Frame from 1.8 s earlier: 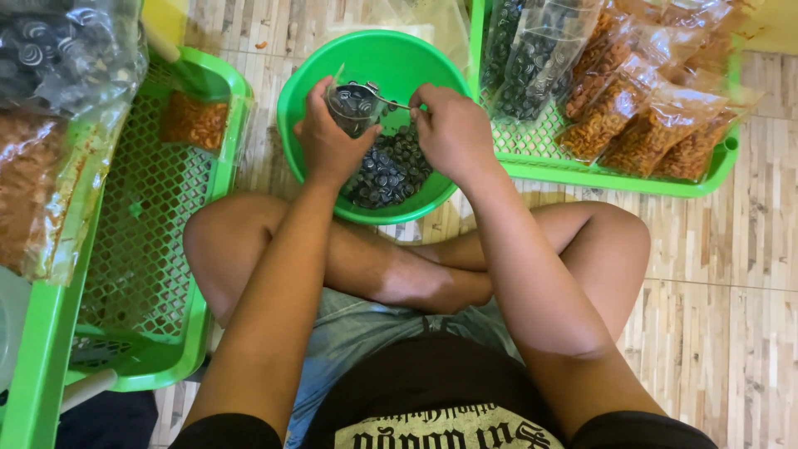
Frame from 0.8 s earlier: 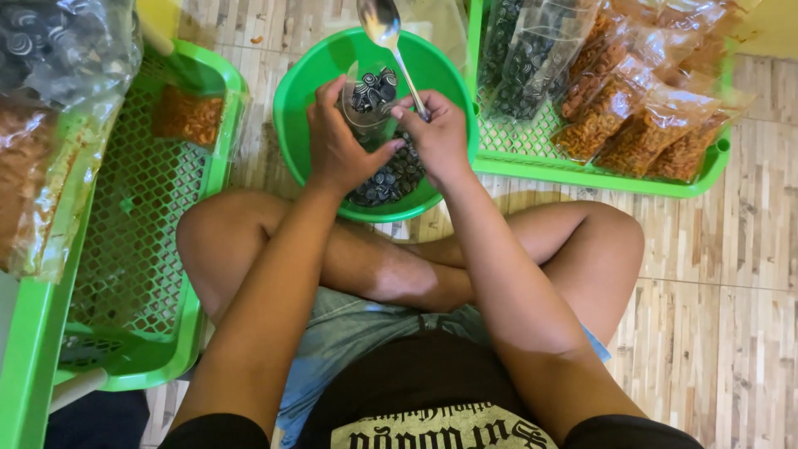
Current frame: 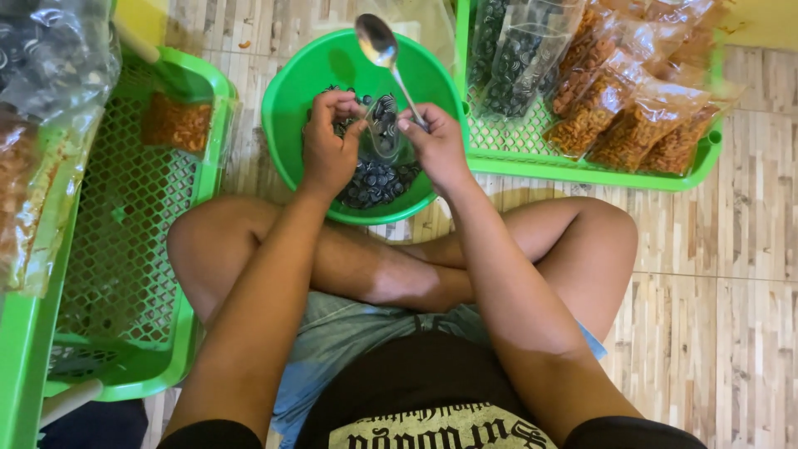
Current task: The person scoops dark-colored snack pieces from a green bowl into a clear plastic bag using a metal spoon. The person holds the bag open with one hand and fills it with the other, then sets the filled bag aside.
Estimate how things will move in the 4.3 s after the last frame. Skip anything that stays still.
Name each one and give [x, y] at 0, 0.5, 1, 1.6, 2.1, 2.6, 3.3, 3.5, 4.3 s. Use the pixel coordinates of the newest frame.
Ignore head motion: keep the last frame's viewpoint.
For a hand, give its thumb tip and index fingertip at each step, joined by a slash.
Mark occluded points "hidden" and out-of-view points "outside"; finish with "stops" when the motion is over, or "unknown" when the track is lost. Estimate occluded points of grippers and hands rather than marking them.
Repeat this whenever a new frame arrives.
metal spoon: [394, 71] [392, 75] [437, 57] [436, 57] [440, 49] [451, 38] [350, 39] [330, 51] [406, 104]
clear plastic bag of dark snacks: [385, 130] [389, 131] [392, 124] [394, 122] [389, 121] [383, 115] [339, 87] [328, 102] [324, 90]
left hand: [364, 118]/[350, 96] [372, 123]/[355, 106] [365, 110]/[343, 104] [368, 114]/[342, 104] [363, 112]/[339, 101] [344, 104]/[318, 96] [383, 116]/[317, 67] [362, 108]/[312, 79] [364, 114]/[291, 58]
right hand: [397, 120]/[399, 112] [395, 125]/[396, 118] [425, 107]/[426, 103] [422, 103]/[421, 101] [422, 101]/[421, 97] [428, 92]/[427, 90] [357, 95]/[353, 99] [345, 103]/[343, 106] [421, 138]/[420, 132]

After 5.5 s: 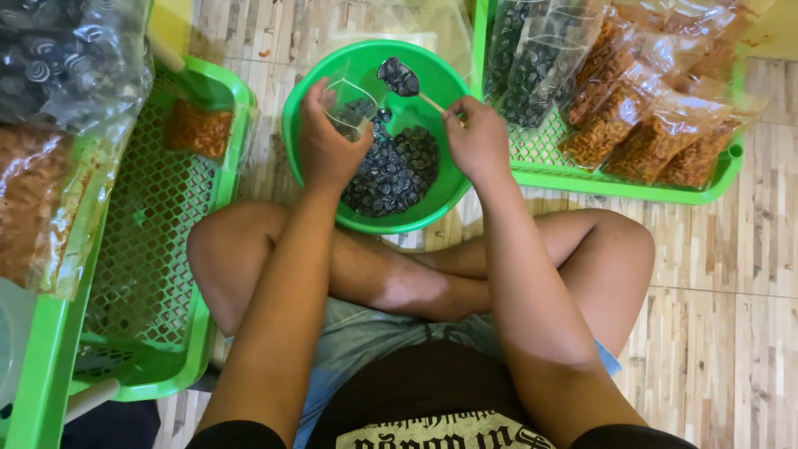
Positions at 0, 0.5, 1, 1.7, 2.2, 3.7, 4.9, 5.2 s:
metal spoon: [420, 96] [387, 109] [427, 90] [400, 142] [404, 131] [404, 112] [415, 113] [411, 122]
clear plastic bag of dark snacks: [348, 110] [354, 112] [352, 111] [338, 105] [343, 109] [368, 113] [354, 109] [355, 110]
left hand: [368, 125]/[323, 80] [376, 128]/[330, 85] [374, 126]/[330, 87] [364, 117]/[314, 87] [370, 123]/[320, 90] [398, 144]/[348, 92] [377, 125]/[332, 88] [378, 127]/[335, 88]
right hand: [447, 114]/[449, 118] [420, 127]/[420, 123] [446, 122]/[442, 117] [405, 157]/[404, 150] [412, 139]/[412, 142] [428, 129]/[433, 131] [428, 140]/[433, 134] [408, 163]/[412, 140]

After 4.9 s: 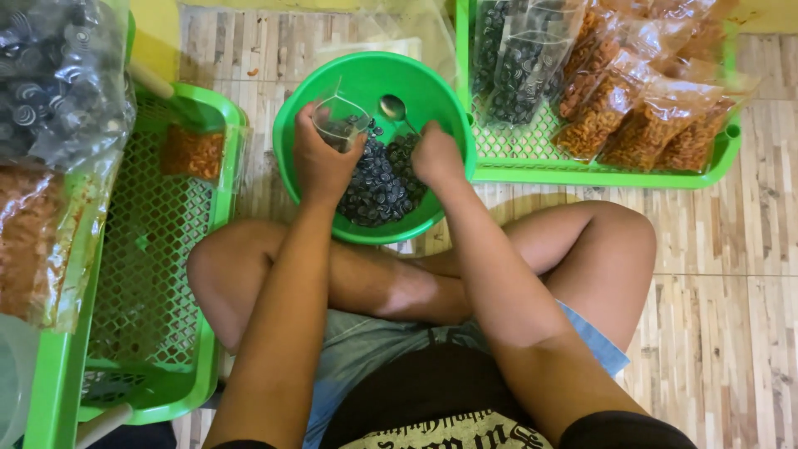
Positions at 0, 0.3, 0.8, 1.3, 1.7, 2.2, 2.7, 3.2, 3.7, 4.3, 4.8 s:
metal spoon: [404, 120] [401, 129] [395, 144] [418, 105] [380, 123] [426, 88] [416, 125] [383, 136] [397, 124] [415, 109] [421, 122]
clear plastic bag of dark snacks: [340, 122] [342, 123] [337, 122] [343, 122] [348, 128] [338, 120] [319, 111] [308, 100] [319, 97] [339, 95] [339, 96]
left hand: [365, 136]/[317, 103] [366, 137]/[321, 103] [364, 137]/[312, 104] [368, 141]/[317, 101] [370, 146]/[320, 104] [364, 135]/[318, 106] [345, 123]/[297, 94] [334, 112]/[286, 78] [342, 112]/[301, 78] [357, 114]/[322, 74] [358, 114]/[324, 74]
right hand: [419, 146]/[424, 139] [401, 170]/[403, 147] [407, 146]/[405, 150] [446, 120]/[449, 123] [414, 135]/[414, 133] [454, 117]/[451, 122] [435, 151]/[434, 145] [400, 150]/[383, 141] [412, 150]/[401, 144] [442, 114]/[439, 115] [429, 150]/[440, 158]

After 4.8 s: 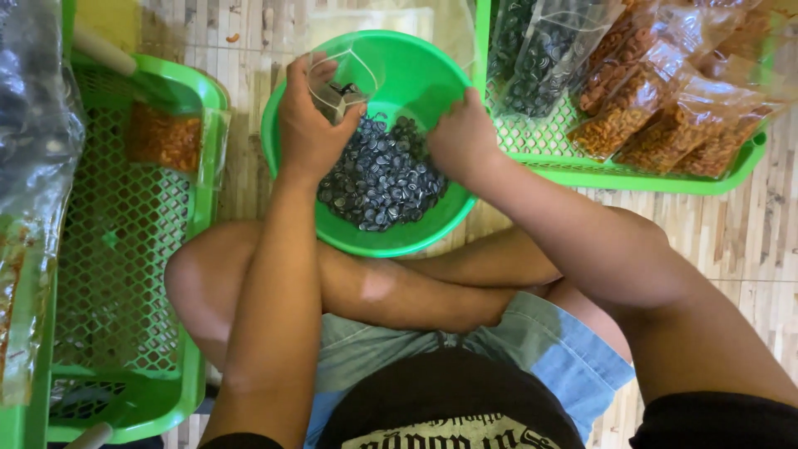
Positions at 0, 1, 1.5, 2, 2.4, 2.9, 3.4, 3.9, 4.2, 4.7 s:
metal spoon: [432, 112] [446, 146] [451, 140] [426, 127] [460, 133] [446, 130] [422, 139] [435, 169] [445, 154] [429, 126]
clear plastic bag of dark snacks: [342, 85] [387, 121] [392, 130] [387, 122] [379, 117] [384, 122] stops
left hand: [364, 107]/[324, 57] [376, 141]/[382, 90] [365, 145]/[389, 100] [366, 142]/[383, 88] [370, 133]/[375, 82] [360, 141]/[378, 87] [356, 141]/[378, 92] [357, 143]/[378, 94] [358, 141]/[377, 91] [364, 140]/[381, 92]
right hand: [438, 143]/[449, 152] [458, 148]/[459, 138] [471, 137]/[472, 126] [459, 124]/[461, 127] [493, 123]/[511, 130] [468, 116]/[472, 119] [429, 169]/[434, 176] [441, 167]/[440, 164] [469, 146]/[466, 139] [455, 120]/[454, 120]

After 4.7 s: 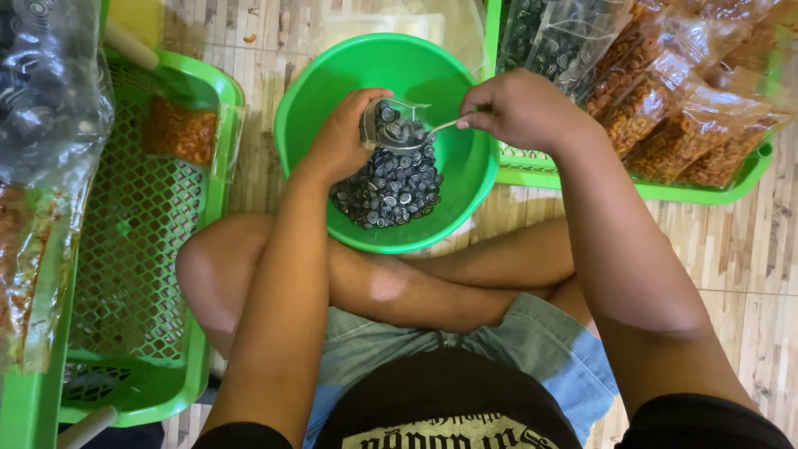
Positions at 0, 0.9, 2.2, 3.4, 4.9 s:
metal spoon: [436, 128] [451, 121] [448, 160] [472, 122] [443, 171]
right hand: [462, 123]/[462, 124] [486, 127]/[481, 129] [464, 158]/[460, 150] [510, 111]/[508, 109] [452, 169]/[456, 167]

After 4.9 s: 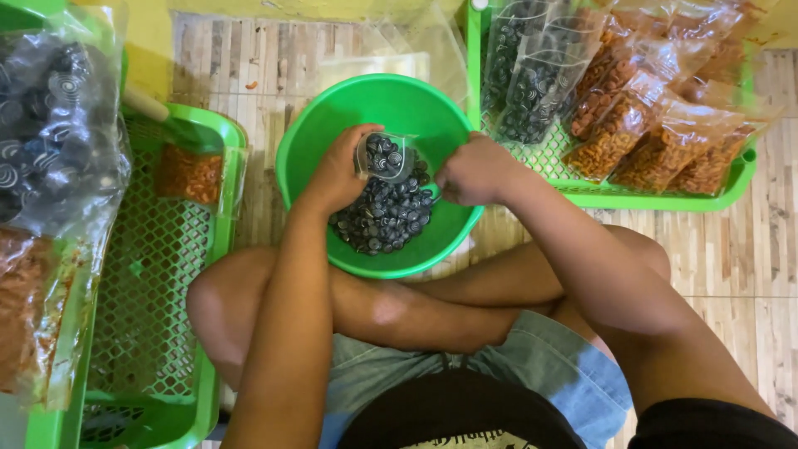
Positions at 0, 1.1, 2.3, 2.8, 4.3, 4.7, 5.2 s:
metal spoon: [438, 196] [424, 147] [423, 204] [441, 181] [453, 151] [440, 177] [425, 206]
clear plastic bag of dark snacks: [385, 157] [383, 155] [374, 145] stops
left hand: [362, 170]/[382, 129] [362, 170]/[380, 127] [356, 157]/[367, 123] stops
right hand: [446, 193]/[450, 191] [455, 144]/[455, 146] [438, 197]/[441, 205] [458, 170]/[455, 169] [479, 147]/[483, 155] [444, 183]/[449, 193] [441, 206]/[442, 212]

